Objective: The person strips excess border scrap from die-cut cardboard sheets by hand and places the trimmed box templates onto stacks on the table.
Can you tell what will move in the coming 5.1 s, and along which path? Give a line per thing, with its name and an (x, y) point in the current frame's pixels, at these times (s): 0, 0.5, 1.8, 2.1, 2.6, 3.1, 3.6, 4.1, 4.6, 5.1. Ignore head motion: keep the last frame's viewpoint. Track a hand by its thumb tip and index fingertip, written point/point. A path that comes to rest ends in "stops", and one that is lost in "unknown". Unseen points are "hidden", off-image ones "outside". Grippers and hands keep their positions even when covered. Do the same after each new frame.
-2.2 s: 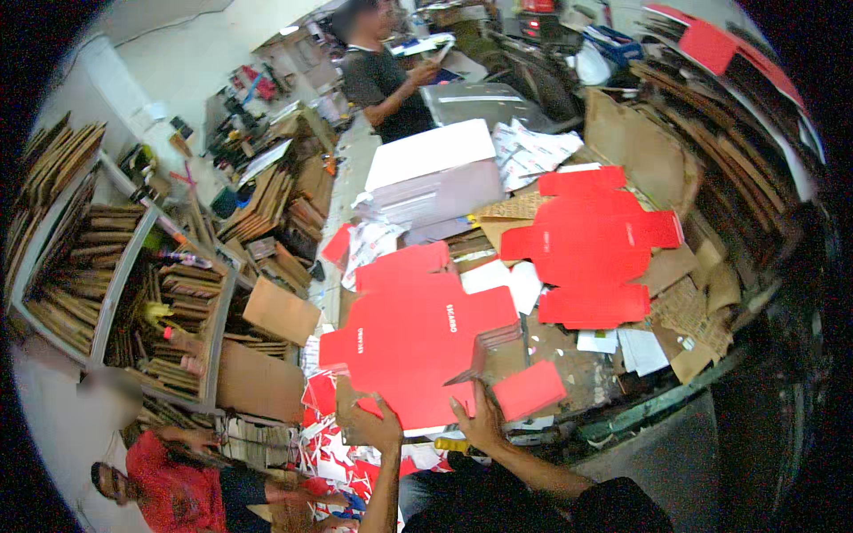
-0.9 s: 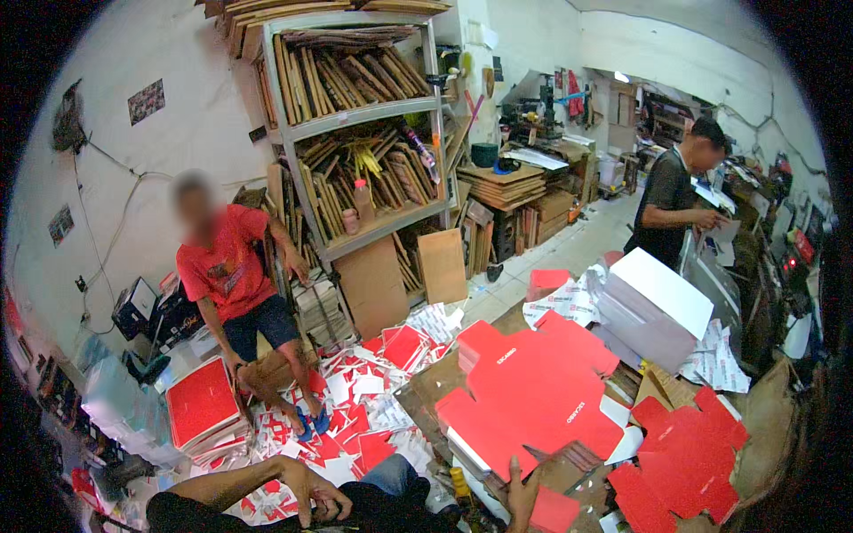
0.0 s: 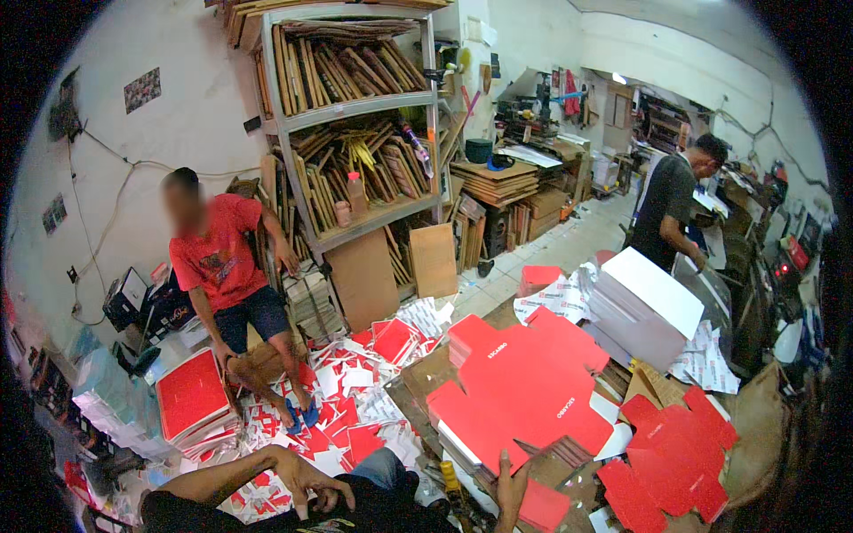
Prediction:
left hand: (314, 514)/(348, 506) (323, 492)/(356, 482) (305, 501)/(346, 475) (402, 434)/(420, 387) (457, 389)/(466, 385) (457, 390)/(458, 390) (469, 385)/(454, 379) (477, 393)/(458, 379) (475, 391)/(459, 382) (476, 392)/(463, 387)
right hand: (505, 455)/(532, 453) (504, 453)/(531, 450) (509, 454)/(532, 451) (505, 451)/(533, 444) (495, 474)/(520, 441) (497, 472)/(521, 441) (647, 433)/(668, 439) (677, 408)/(680, 421) (680, 411)/(682, 431) (671, 418)/(668, 441)

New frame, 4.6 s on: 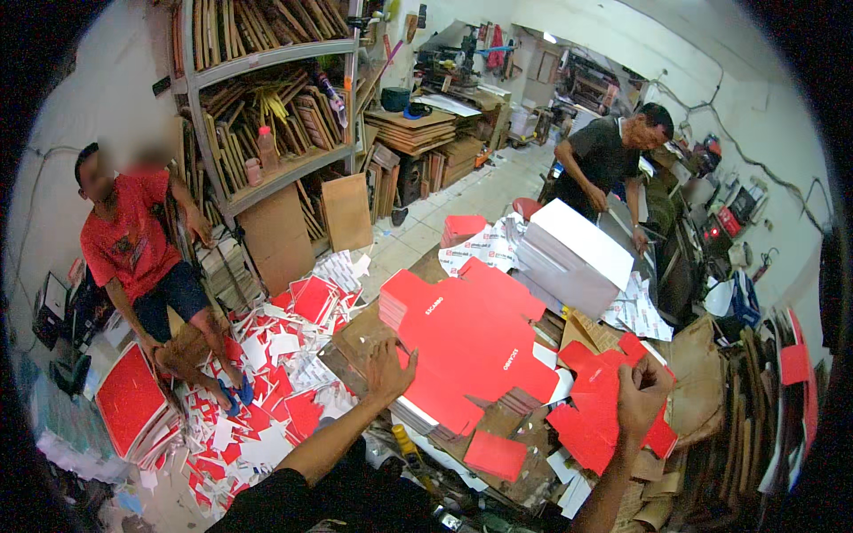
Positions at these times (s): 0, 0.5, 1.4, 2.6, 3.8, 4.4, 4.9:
left hand: (417, 352)/(398, 343) (418, 353)/(403, 349) (408, 347)/(395, 337) (410, 362)/(387, 343) (409, 362)/(387, 342) (413, 366)/(385, 342) (429, 388)/(406, 355)
right hand: (635, 368)/(640, 387) (626, 374)/(626, 395) (495, 425)/(504, 423) (459, 426)/(481, 413) (631, 357)/(631, 363) (372, 466)/(365, 461) (291, 522)/(281, 516)

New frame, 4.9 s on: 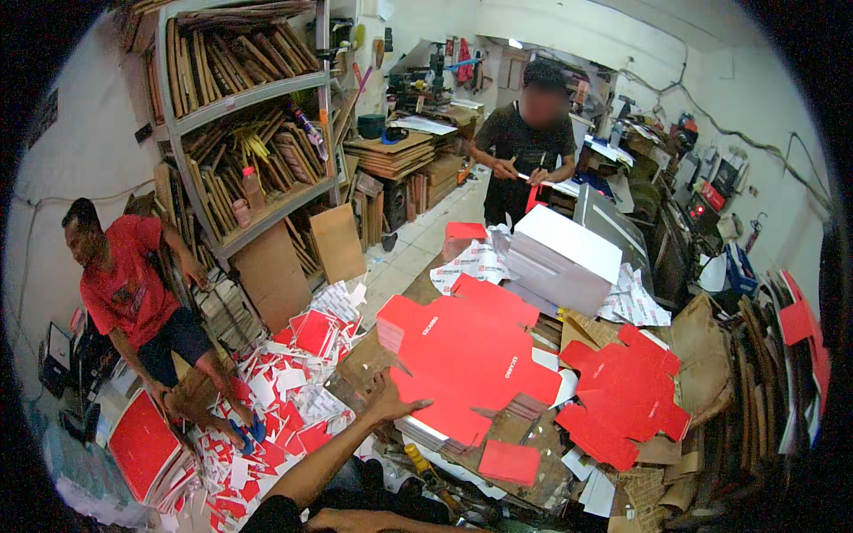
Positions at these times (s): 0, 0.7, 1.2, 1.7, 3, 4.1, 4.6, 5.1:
left hand: (435, 404)/(409, 374) (434, 402)/(393, 367) stops
right hand: outside outside outside/(315, 523) outside/(312, 522) (349, 502)/(320, 499) (329, 514)/(315, 526) (316, 523)/(307, 519) outside/(307, 520)

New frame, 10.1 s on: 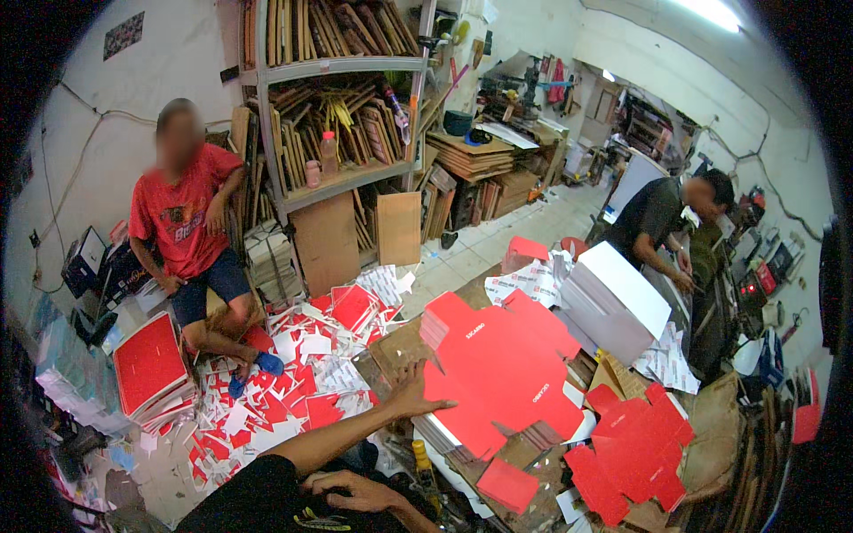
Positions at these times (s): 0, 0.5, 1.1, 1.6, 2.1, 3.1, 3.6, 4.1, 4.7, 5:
left hand: (450, 406)/(421, 358) (451, 408)/(419, 359) (452, 408)/(420, 360) (439, 404)/(429, 355) (419, 411)/(445, 377) (414, 411)/(439, 381) (418, 407)/(438, 380) (417, 411)/(440, 382) (452, 403)/(444, 381) (453, 383)/(442, 374)
right hand: (322, 503)/(304, 491) (325, 507)/(310, 490) (324, 513)/(311, 496) (403, 468)/(417, 455) (473, 452)/(500, 421) (468, 449)/(497, 424) (469, 450)/(498, 426) (464, 454)/(498, 429) (481, 456)/(499, 424) (482, 456)/(500, 425)

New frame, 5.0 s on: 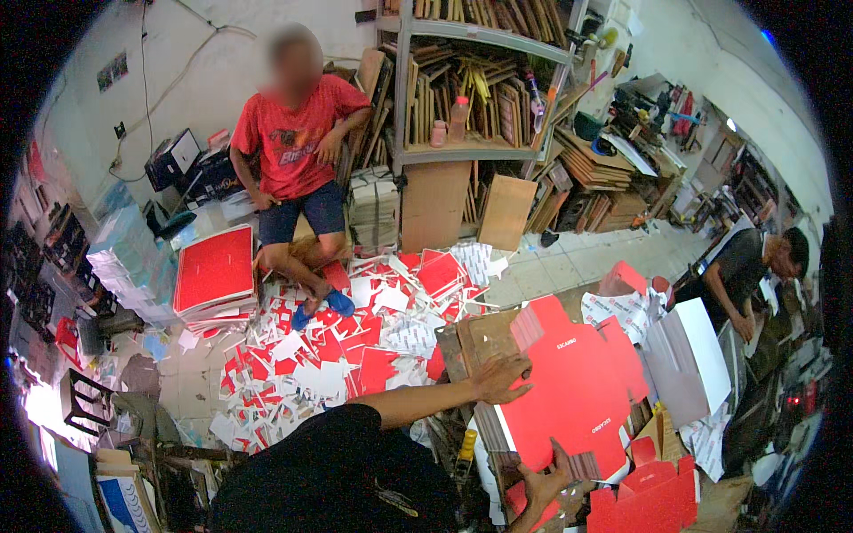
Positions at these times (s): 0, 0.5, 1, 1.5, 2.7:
left hand: (530, 387)/(523, 374) (530, 388)/(531, 366) (523, 380)/(516, 362) (516, 382)/(499, 361) (533, 353)/(515, 342)
right hand: (524, 465)/(553, 442) (521, 467)/(555, 444) (548, 458)/(560, 459) (543, 457)/(556, 463) (582, 480)/(608, 475)

